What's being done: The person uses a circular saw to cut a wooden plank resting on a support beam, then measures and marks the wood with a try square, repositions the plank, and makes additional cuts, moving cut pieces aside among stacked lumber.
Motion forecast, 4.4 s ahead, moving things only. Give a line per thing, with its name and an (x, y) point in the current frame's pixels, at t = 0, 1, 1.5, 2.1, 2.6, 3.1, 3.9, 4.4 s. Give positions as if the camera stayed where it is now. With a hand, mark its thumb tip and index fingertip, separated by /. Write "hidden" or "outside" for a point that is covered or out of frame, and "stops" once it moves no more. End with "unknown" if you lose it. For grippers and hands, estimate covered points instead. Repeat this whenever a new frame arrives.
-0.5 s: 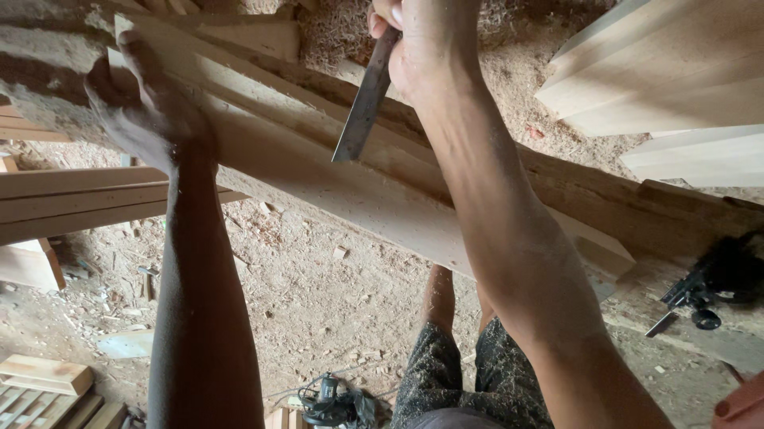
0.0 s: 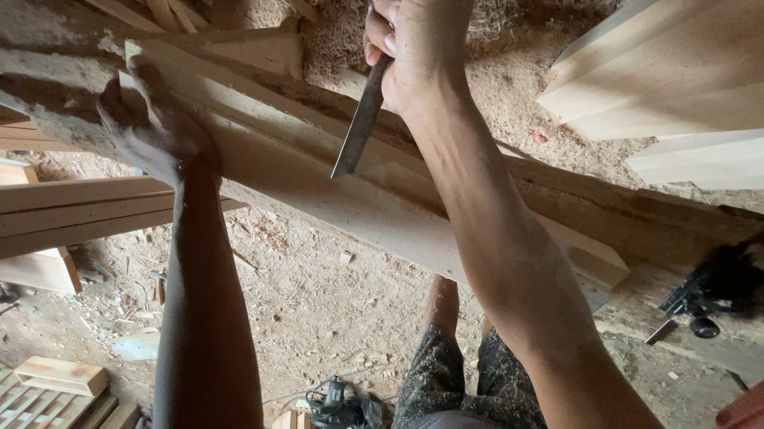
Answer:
pale wooden plank with stepped edge: (358, 188) (359, 163) (306, 315) hidden hidden hidden hidden hidden
metal try square with orange-labelled handle: (370, 95) outside outside hidden hidden hidden hidden hidden
left hand: (128, 49)/(107, 65) (463, 171)/(360, 194) (401, 411)/(347, 333) outside outside outside outside outside
right hand: outside/(401, 9) outside outside unknown

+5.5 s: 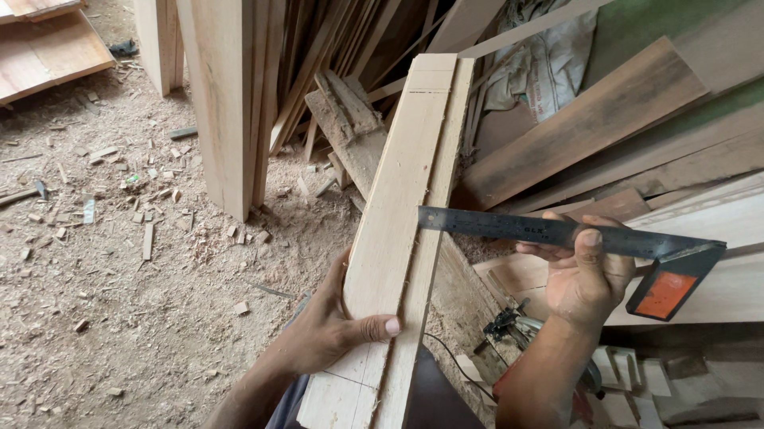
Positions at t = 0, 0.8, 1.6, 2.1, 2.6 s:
metal try square with orange-labelled handle: (603, 241) (594, 236) (592, 237) (591, 237) (600, 262)
left hand: (394, 326)/(359, 242) (397, 319)/(358, 244) (396, 320)/(358, 244) (398, 322)/(357, 245) (426, 274)/(383, 246)
right hand: (590, 236)/(589, 218) (583, 233)/(580, 218) (578, 236)/(577, 220) (576, 237)/(576, 220) (586, 257)/(584, 245)

